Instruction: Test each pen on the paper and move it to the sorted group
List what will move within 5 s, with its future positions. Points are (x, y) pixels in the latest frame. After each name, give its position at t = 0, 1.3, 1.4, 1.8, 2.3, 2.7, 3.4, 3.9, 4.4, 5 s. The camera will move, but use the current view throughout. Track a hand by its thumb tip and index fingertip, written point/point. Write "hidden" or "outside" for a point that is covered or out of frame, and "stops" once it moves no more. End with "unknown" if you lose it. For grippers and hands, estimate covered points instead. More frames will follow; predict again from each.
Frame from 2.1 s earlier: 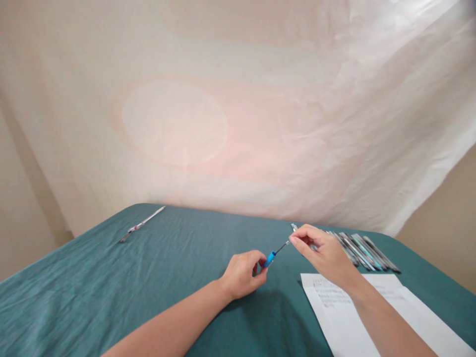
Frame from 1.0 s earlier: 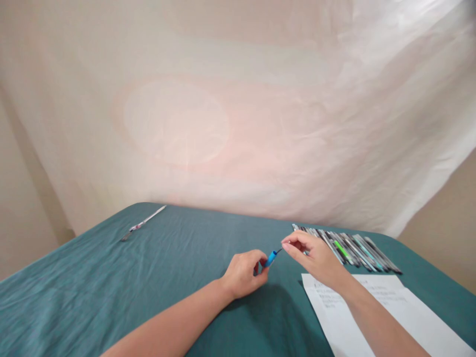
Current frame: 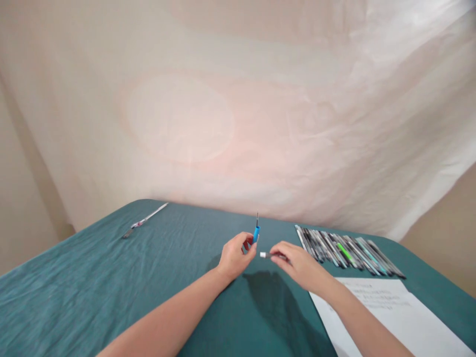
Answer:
blue pen barrel: (256, 235) (272, 256) (273, 256) (274, 255) (275, 253) (278, 255) (274, 251) stops
gray pen grip with white tip: (270, 255) (288, 246) (288, 246) (288, 246) (290, 246) stops
left hand: (254, 246)/(255, 242) (266, 264)/(271, 261) (266, 265)/(272, 262) (267, 265)/(272, 261) (267, 262)/(271, 258) (267, 262)/(273, 260) (265, 256)/(272, 255) (262, 254)/(268, 248) stops
right hand: (275, 259)/(272, 259) (294, 246)/(287, 243) (293, 246)/(287, 243) (292, 246)/(288, 244) (294, 246)/(289, 244) (295, 248)/(289, 246) (294, 245)/(289, 245) (292, 241)/(293, 255) (294, 252)/(290, 246) (298, 247)/(297, 255)

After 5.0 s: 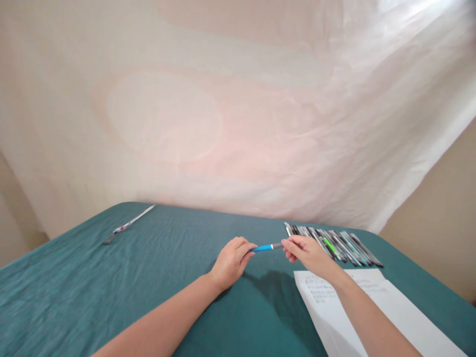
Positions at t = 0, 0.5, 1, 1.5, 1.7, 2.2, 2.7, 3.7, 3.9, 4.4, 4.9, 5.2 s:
blue pen barrel: (263, 248) (263, 248) (263, 248) (264, 249) (265, 252) (273, 259) (269, 264) (325, 244) (353, 267) (363, 291) stops
gray pen grip with white tip: (279, 245) (279, 245) (280, 246) (280, 245) (278, 249) (278, 249) (273, 251) (310, 238) (337, 274) (344, 292) stops
left hand: (252, 253)/(258, 248) (252, 254)/(258, 248) (253, 254)/(259, 249) (254, 256)/(259, 250) (256, 259)/(261, 249) (269, 288)/(278, 270) (268, 296)/(270, 289) (270, 296)/(277, 262) (270, 291)/(274, 280) stops
right hand: (285, 244)/(285, 252) (284, 246)/(283, 248) (283, 249)/(280, 247) (282, 249)/(279, 245) (280, 251)/(276, 247) (281, 250)/(277, 250) (275, 252)/(272, 251) (309, 242)/(306, 240) (328, 273)/(329, 278) (337, 292)/(339, 298) stops

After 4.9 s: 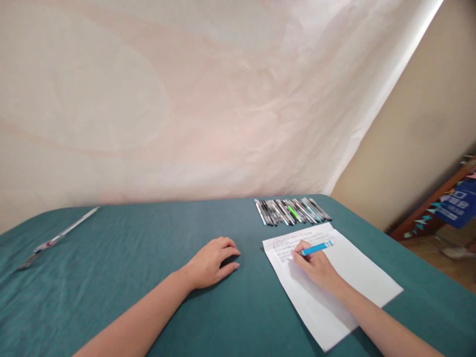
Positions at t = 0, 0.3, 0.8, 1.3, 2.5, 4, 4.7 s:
blue pen barrel: (314, 249) (314, 249) (314, 249) (314, 248) (285, 278) (257, 218) (256, 215)
gray pen grip with white tip: (300, 254) (300, 254) (301, 254) (302, 254) (285, 263) (254, 205) (252, 206)
left hand: (238, 266)/(243, 257) (238, 266)/(243, 256) (238, 265)/(243, 256) (238, 266)/(243, 257) (278, 336)/(291, 292) (256, 291)/(263, 274) (258, 290)/(258, 287)
right hand: (295, 254)/(297, 259) (295, 254)/(297, 259) (296, 255)/(298, 259) (297, 254)/(299, 259) (281, 262)/(280, 267) (256, 214)/(258, 209) (255, 235)/(254, 237)

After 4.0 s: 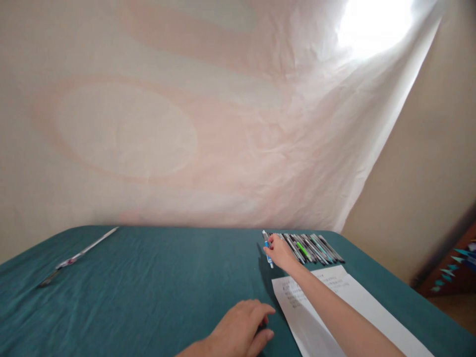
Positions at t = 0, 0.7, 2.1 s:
left hand: (269, 339)/(276, 318) (271, 338)/(271, 336) (269, 343)/(273, 338)
right hand: (267, 248)/(269, 242) (267, 271)/(266, 273) (271, 309)/(271, 318)

